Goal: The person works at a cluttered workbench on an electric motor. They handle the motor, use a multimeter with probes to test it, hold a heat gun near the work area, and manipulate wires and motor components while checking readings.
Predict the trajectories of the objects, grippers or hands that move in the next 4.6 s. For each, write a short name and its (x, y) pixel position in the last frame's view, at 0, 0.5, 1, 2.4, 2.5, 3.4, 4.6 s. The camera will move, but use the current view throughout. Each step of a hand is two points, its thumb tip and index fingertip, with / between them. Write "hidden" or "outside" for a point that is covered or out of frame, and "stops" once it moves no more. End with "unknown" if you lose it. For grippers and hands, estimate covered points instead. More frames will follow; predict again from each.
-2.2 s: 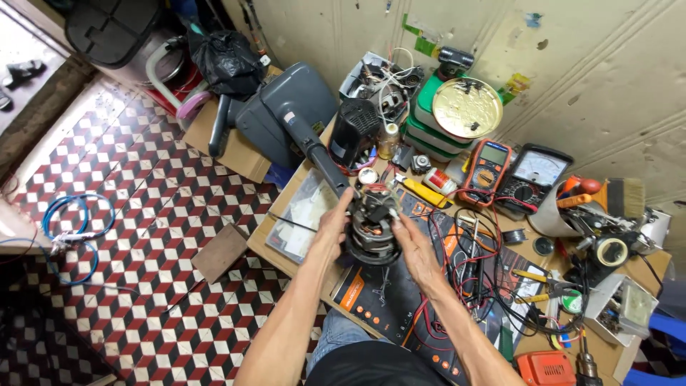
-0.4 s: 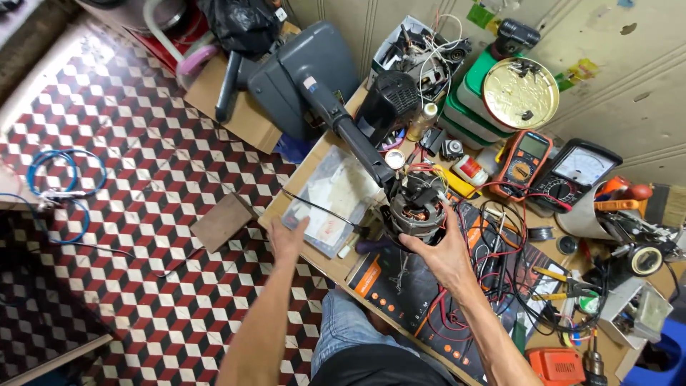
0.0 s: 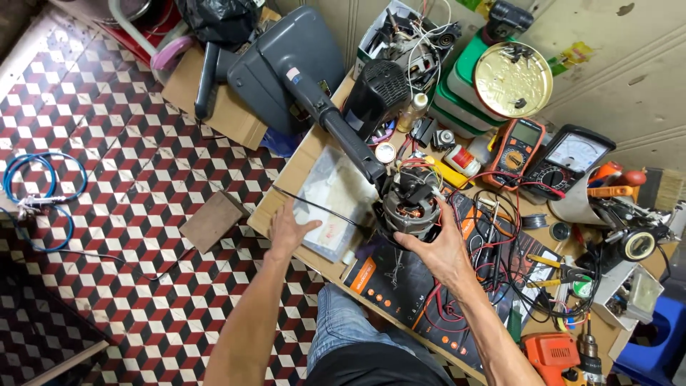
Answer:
electric fan motor: (412, 206) (409, 204) (411, 210) (417, 202) (417, 202) (444, 198) (434, 182)
flat clear plastic box: (333, 202) (348, 215) (366, 230) (380, 224) stops
left hand: (321, 227)/(292, 198) (337, 227)/(312, 220) (374, 259)/(356, 250) (406, 232)/(398, 219) (407, 230)/(400, 219) (439, 187)/(437, 159) (428, 174)/(425, 167)
right hand: (397, 238)/(435, 196) (397, 232)/(430, 192) (402, 237)/(432, 198) (432, 223)/(426, 221) (434, 223)/(428, 220) (466, 201)/(461, 194) (439, 189)/(443, 175)

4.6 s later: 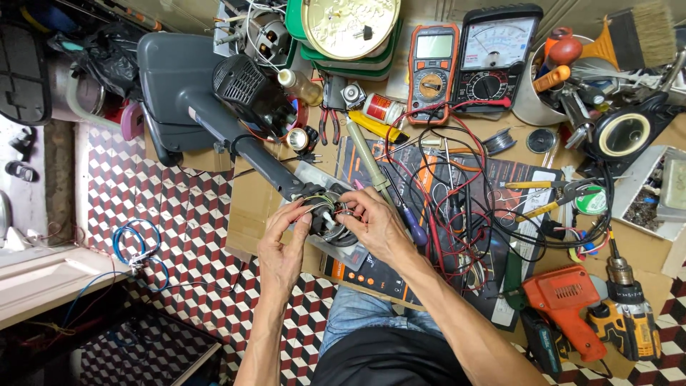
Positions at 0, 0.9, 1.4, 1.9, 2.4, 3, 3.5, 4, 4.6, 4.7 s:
electric fan motor: (330, 216) (334, 220) (335, 221) (345, 218) stops
left hand: (308, 220)/(308, 209) (307, 222)/(309, 212) (305, 229)/(304, 208) (284, 246)/(281, 229) (307, 244)/(309, 229) (320, 239)/(307, 227) (302, 241)/(306, 228) (328, 266)/(331, 252) (405, 127)/(405, 116) (416, 102)/(411, 98)
right hand: (340, 220)/(342, 200) (341, 215)/(342, 210) (345, 211)/(348, 213) (348, 220)/(344, 215) (348, 241)/(348, 228) (348, 256)/(347, 246) (362, 243)/(360, 234) (370, 233)/(370, 227) (425, 206)/(453, 172) (435, 199)/(460, 170)

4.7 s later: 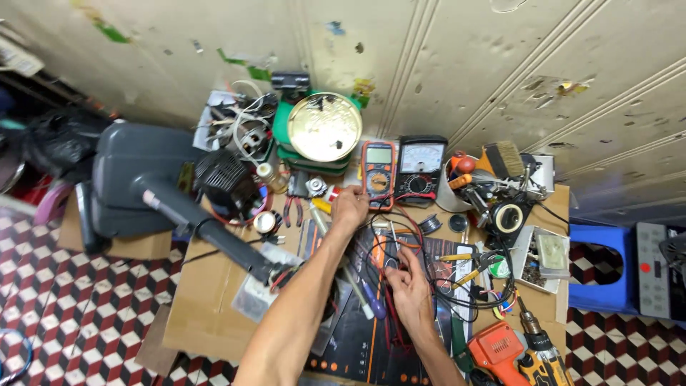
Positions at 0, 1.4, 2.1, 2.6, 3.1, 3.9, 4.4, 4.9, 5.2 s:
orange digital multimeter: (377, 175) (428, 218) outside outside outside outside outside outside outside
black test probe: hidden hidden (499, 328) (428, 305) (537, 322) hidden hidden hidden hidden
left hand: (366, 193)/(361, 189) (430, 241)/(434, 222) outside/(220, 382) outside outside outside outside outside outside
right hand: (390, 271)/(407, 247) (385, 292)/(397, 262) (531, 302)/(476, 300) (433, 298)/(440, 292) (569, 290)/(573, 280) outside outside outside outside

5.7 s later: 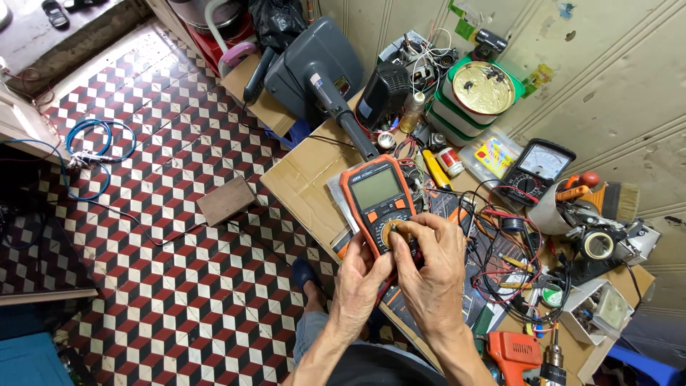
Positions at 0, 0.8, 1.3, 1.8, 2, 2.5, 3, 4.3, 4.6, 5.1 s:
orange digital multimeter: (384, 210) (389, 214) (417, 239) (496, 285) (494, 282) (469, 264) (456, 296) stops
red test probe: hidden hidden hidden (424, 308) (336, 284) (340, 280) (372, 286) (354, 263) hidden hidden
black test probe: hidden hidden hidden hidden hidden hidden hidden (472, 239) (460, 246) (490, 249)
left hand: (389, 254)/(379, 223) (385, 254)/(389, 230) (403, 281)/(397, 245) (413, 282)/(416, 263) (302, 229)/(291, 208) (329, 236)/(329, 218) (431, 358)/(408, 349) (348, 249)/(350, 232) (373, 233)/(379, 225) (394, 215)/(397, 209)
right hand: (396, 238)/(406, 226) (392, 241)/(400, 233) (401, 276)/(457, 229) (476, 284)/(524, 271) (474, 277)/(526, 267) (446, 267)/(501, 250) (383, 261)/(365, 287) (475, 250)/(473, 232) (467, 250)/(460, 232) (509, 243)/(485, 217)

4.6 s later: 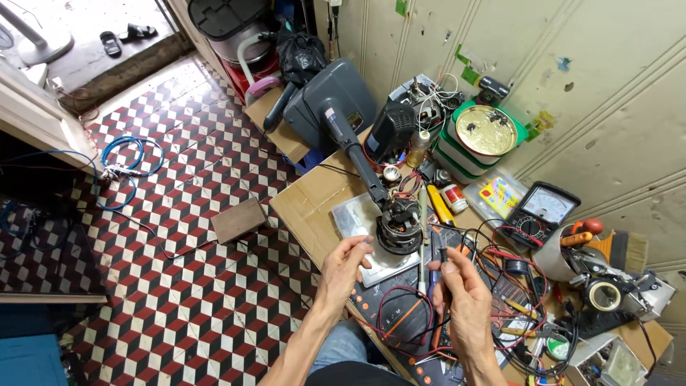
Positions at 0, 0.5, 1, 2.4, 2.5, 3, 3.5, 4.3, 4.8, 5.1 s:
black test probe: (444, 263) (469, 264) (454, 264) (401, 225) stops
left hand: (361, 245)/(369, 239) (384, 231)/(387, 225) (379, 230)/(381, 229) (378, 227)/(380, 220) stops
right hand: (449, 266)/(445, 249) (486, 259)/(466, 235) (457, 242)/(452, 250) (399, 229)/(397, 221) stops

